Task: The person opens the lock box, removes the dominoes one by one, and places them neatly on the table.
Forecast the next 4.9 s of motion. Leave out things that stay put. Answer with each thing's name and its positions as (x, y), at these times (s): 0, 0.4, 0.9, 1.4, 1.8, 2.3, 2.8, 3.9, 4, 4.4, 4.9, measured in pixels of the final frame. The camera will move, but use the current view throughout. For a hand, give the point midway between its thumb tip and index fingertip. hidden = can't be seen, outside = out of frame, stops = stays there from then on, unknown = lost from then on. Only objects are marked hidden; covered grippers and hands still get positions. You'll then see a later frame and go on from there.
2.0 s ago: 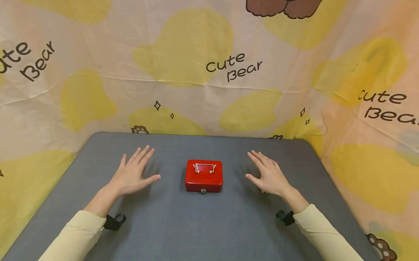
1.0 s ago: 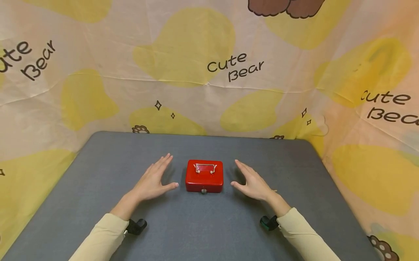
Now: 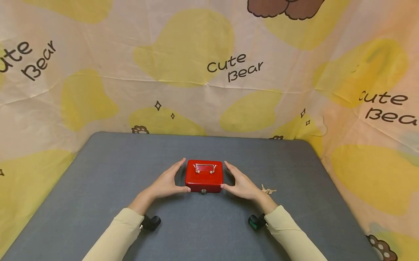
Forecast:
right hand: (220, 174) (219, 175) (218, 175) (218, 175) (218, 172) (217, 168) (218, 165) (218, 164) (218, 164) (219, 164) (230, 168)

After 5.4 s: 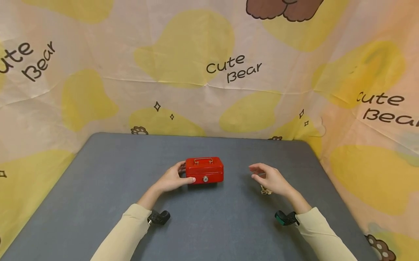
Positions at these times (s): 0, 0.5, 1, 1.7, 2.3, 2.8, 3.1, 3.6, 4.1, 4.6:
bunch of small silver keys: (266, 191) (266, 191) (266, 191) (265, 191) (263, 191) (260, 188) (257, 187) (249, 185) (248, 183) (243, 182)
right hand: (248, 172) (263, 180) (267, 189) (268, 192) (268, 193) (261, 187) (256, 186) (248, 184) (246, 184) (241, 182)

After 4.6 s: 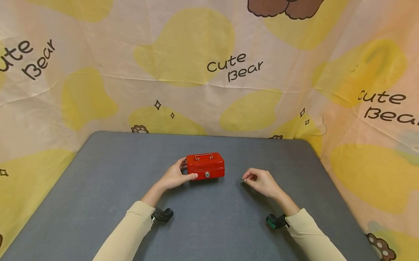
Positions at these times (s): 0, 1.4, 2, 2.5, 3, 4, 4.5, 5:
bunch of small silver keys: (244, 181) (233, 172) (224, 174) (218, 175) (216, 174) (215, 172) stops
right hand: (242, 180) (231, 175) (222, 176) (217, 176) (215, 176) (215, 173) stops

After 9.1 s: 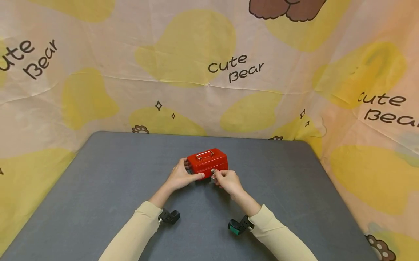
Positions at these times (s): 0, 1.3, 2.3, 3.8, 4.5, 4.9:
right hand: (212, 176) (211, 176) (217, 173) (220, 159) (221, 161) (221, 163)

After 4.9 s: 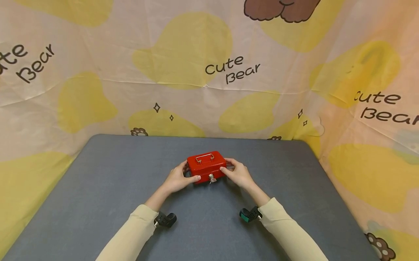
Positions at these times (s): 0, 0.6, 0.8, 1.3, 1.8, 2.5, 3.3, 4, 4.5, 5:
bunch of small silver keys: (212, 179) (214, 183) (213, 187) (212, 191) (210, 193) stops
right hand: (219, 164) (222, 168) (222, 171) (222, 175) (222, 177) (221, 179) (220, 175) stops

